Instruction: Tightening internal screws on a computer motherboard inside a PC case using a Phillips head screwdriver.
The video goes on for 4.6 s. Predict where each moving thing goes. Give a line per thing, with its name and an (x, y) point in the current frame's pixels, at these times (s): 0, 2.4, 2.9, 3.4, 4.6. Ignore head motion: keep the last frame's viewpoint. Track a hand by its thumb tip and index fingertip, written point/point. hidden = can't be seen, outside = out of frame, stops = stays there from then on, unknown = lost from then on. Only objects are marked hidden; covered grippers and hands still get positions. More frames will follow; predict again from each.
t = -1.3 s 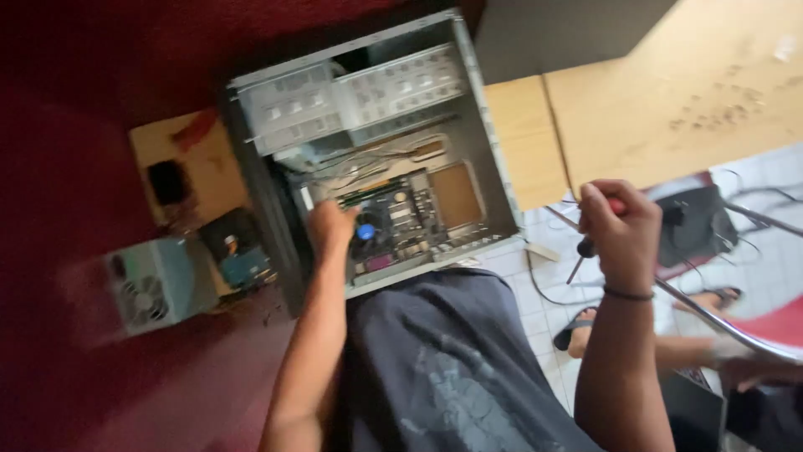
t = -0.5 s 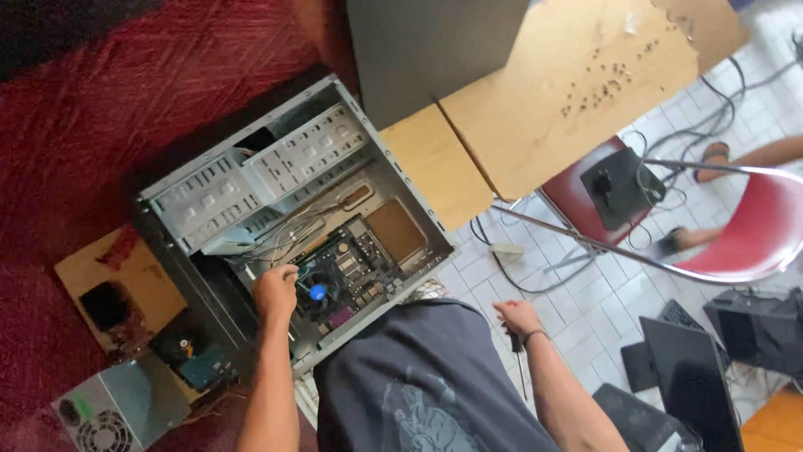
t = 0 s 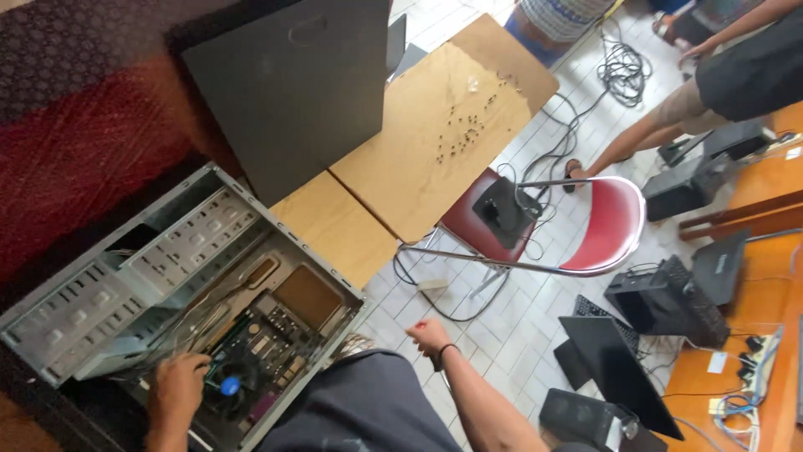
black and red handled screwdriver: (437, 362) (415, 181) (415, 180) (410, 178) (400, 259)
right hand: (408, 332)/(411, 335) (446, 166)/(447, 175) (458, 149)/(460, 148) (422, 156)/(425, 162) (384, 223)/(386, 237)

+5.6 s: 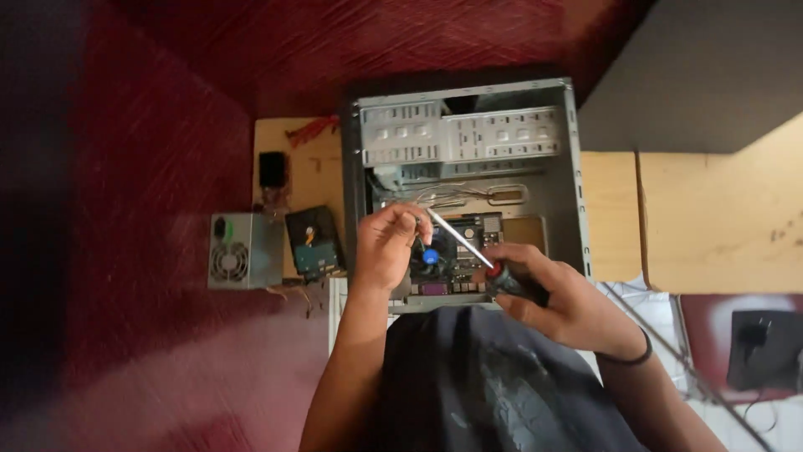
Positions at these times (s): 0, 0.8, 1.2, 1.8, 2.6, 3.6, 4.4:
black and red handled screwdriver: (489, 265) (491, 271) (495, 270) (496, 267) (483, 249) (477, 196) (431, 202)
small metal screw: (427, 210) (412, 234) (417, 233) (421, 229) (439, 199) (418, 189) hidden
left hand: (410, 211)/(428, 220) (408, 228)/(417, 232) (412, 231)/(420, 234) (417, 224)/(425, 224) (432, 197)/(441, 187) (444, 252)/(429, 257) (450, 259)/(422, 243)
right hand: (500, 303)/(483, 256) (506, 305)/(486, 271) (512, 303)/(491, 266) (507, 305)/(495, 261) (483, 284)/(487, 256) (491, 213)/(493, 193) (429, 211)/(423, 192)

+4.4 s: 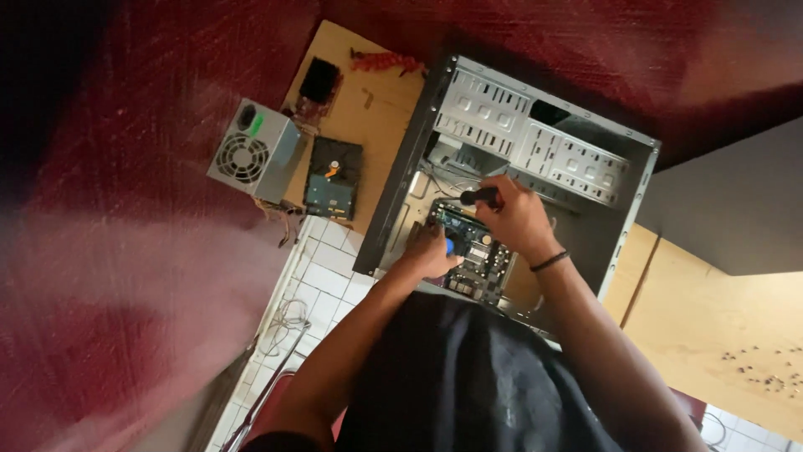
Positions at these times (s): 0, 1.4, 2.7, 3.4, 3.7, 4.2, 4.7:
black and red handled screwdriver: (474, 197) (446, 189) (451, 193) (453, 187) (456, 190) (448, 187) hidden
left hand: (463, 259)/(439, 230) (458, 250)/(438, 229) (453, 201)/(449, 196) (463, 189)/(461, 185) (471, 199)/(463, 182) (454, 196)/(452, 179) (451, 197)/(451, 179)
right hand: (474, 207)/(479, 185) (429, 197)/(447, 174) (454, 194)/(468, 175) (467, 177)/(473, 187) (471, 176)/(481, 189) (445, 180)/(474, 180) (435, 192)/(444, 175)

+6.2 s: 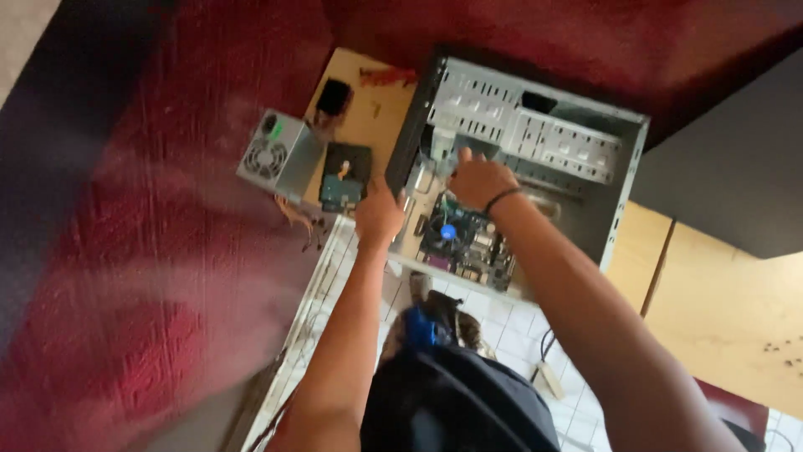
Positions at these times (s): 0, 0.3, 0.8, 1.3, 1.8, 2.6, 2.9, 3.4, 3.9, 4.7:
black and red handled screwdriver: (452, 177) (447, 174) (440, 165) (449, 170) (446, 171) (444, 163) (443, 163) (445, 168) (446, 159) (448, 159)
right hand: (452, 180)/(462, 151) (438, 178)/(457, 157) (439, 169)/(456, 153) (441, 158)/(478, 159) (437, 155)/(470, 165) (435, 164)/(465, 149) (434, 165)/(459, 155) (439, 163)/(467, 152) (433, 160)/(461, 154) (441, 154)/(472, 150)

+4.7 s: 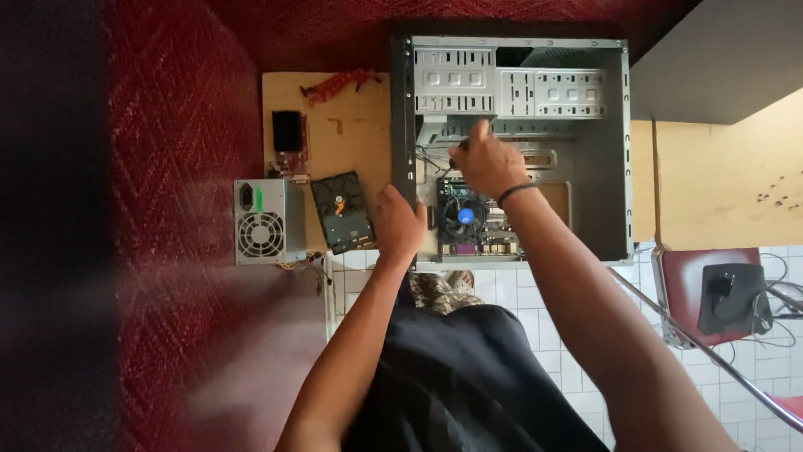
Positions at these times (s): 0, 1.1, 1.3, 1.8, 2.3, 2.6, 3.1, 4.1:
black and red handled screwdriver: (458, 156) (783, 381) (688, 366) (656, 335) (680, 341) (727, 290) (730, 243) (750, 239)
left hand: (418, 201)/(394, 191) (485, 217)/(453, 179) (488, 223)/(456, 178) (495, 209)/(462, 177) (484, 212)/(455, 181) (483, 210)/(450, 181) (482, 213)/(452, 182) (492, 215)/(462, 180)
right hand: (450, 154)/(477, 137) outside (722, 326)/(720, 335) (641, 290)/(639, 303) (688, 301)/(682, 306) (751, 256)/(751, 254) (772, 208)/(768, 209) (779, 198)/(775, 204)

